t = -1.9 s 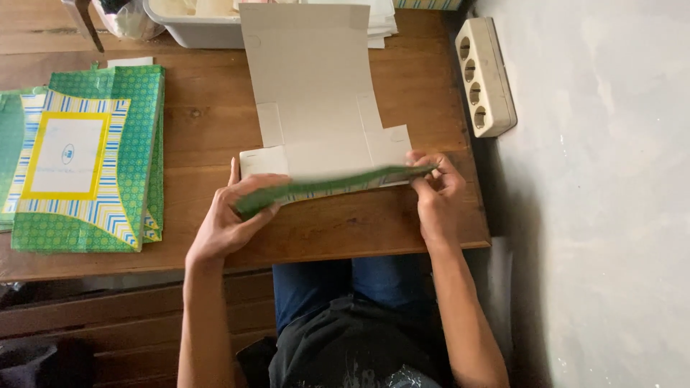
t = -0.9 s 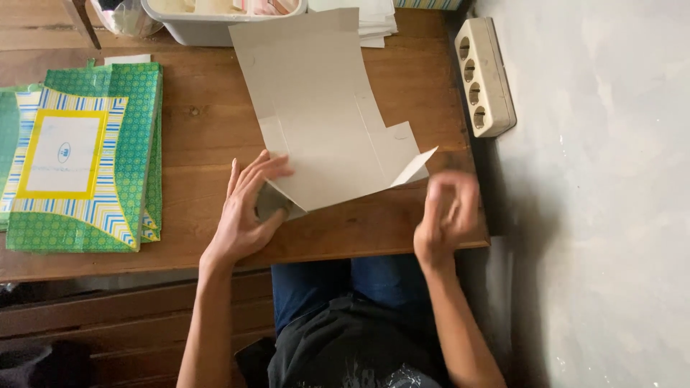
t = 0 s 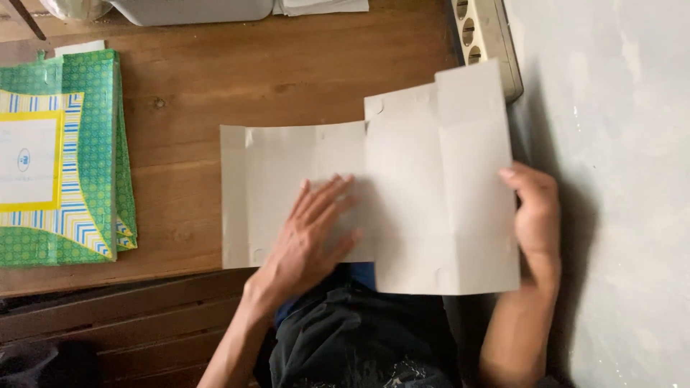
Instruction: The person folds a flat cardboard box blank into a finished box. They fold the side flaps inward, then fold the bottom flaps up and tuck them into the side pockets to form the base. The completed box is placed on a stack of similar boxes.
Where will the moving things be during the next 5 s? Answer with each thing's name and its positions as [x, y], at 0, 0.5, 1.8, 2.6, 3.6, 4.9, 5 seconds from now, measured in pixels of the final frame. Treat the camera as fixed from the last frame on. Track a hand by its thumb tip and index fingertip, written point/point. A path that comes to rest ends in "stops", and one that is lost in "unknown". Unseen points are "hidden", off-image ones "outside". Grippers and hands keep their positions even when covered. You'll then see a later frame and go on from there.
green patterned cardboard box blank: [377, 189] [399, 177] [331, 180] stops
left hand: [361, 237]/[361, 201] [368, 220]/[378, 180] [306, 186]/[299, 145] [357, 200]/[349, 151] [377, 209]/[363, 156] stops
right hand: [505, 172]/[505, 185] [535, 146]/[493, 124] [382, 166]/[374, 131] [359, 188]/[347, 175] [383, 186]/[400, 144] [384, 204]/[399, 162] [386, 211]/[400, 169]

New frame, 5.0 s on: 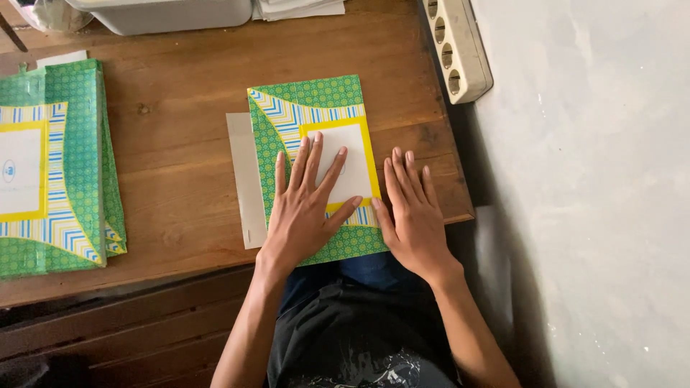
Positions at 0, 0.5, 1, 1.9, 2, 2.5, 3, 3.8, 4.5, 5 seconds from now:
green patterned cardboard box blank: [315, 170] [315, 170] [316, 170] [315, 171] [315, 172] [314, 172] [316, 173] [310, 175] [317, 174] [385, 168]
left hand: [363, 200]/[347, 150] [362, 200]/[346, 150] [363, 200]/[346, 150] [362, 200]/[345, 151] [362, 200]/[345, 151] [355, 201]/[340, 152] [300, 192]/[249, 148] [297, 189]/[256, 150] [260, 196]/[263, 122] [379, 192]/[398, 142]
right hand: [372, 201]/[383, 160] [363, 150]/[378, 110] [362, 125]/[378, 86] [365, 174]/[379, 132] [362, 162]/[377, 123] [355, 112]/[372, 74] [356, 117]/[373, 80] [358, 181]/[368, 147] [373, 175]/[372, 155] [414, 166]/[414, 136]

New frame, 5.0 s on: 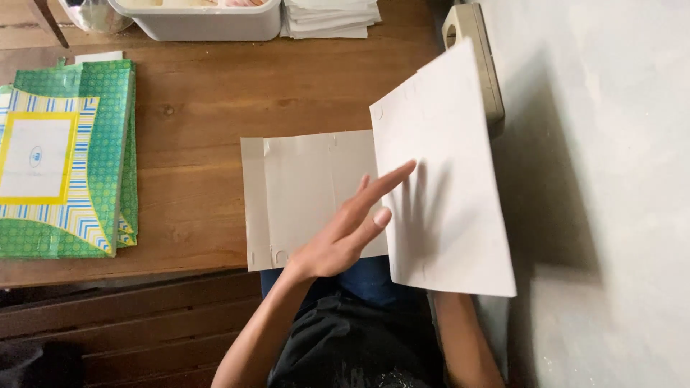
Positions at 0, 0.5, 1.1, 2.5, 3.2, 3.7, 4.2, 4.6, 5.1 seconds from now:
green patterned cardboard box blank: [394, 189] [395, 191] [347, 195] [366, 187] [375, 186] stops
left hand: [387, 212]/[409, 166] [290, 223]/[247, 176] [255, 223]/[207, 185] [305, 246]/[322, 201] [340, 236]/[344, 213] [348, 241]/[348, 215] [351, 259]/[343, 225] [298, 208]/[309, 192] [309, 187]/[307, 154]
right hand: [422, 189]/[424, 159] [450, 187]/[445, 161] [498, 187]/[490, 158] [322, 238]/[314, 212] [394, 187]/[378, 156] [378, 185]/[382, 150] [320, 194]/[307, 170] [323, 201]/[314, 170] [324, 203]/[320, 171]

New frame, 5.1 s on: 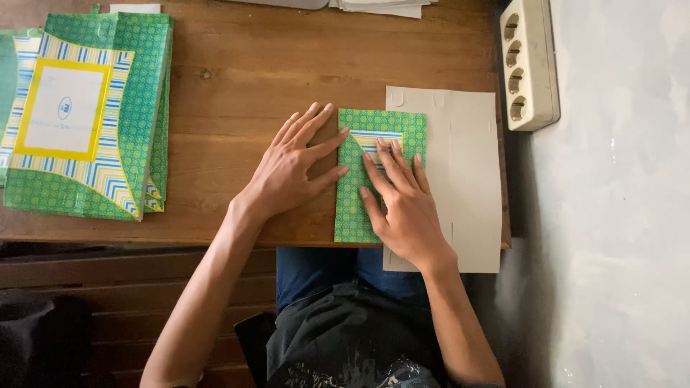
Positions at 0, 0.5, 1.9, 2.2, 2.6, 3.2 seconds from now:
left hand: [348, 170]/[348, 136] [345, 165]/[347, 137] [351, 198]/[341, 107] [350, 211]/[345, 127] [351, 208]/[347, 148] [343, 149]/[341, 134]
right hand: [361, 189]/[360, 155] [362, 191]/[360, 156] [364, 191]/[364, 158] [365, 190]/[362, 160] [377, 188]/[375, 159] [376, 191]/[374, 158]

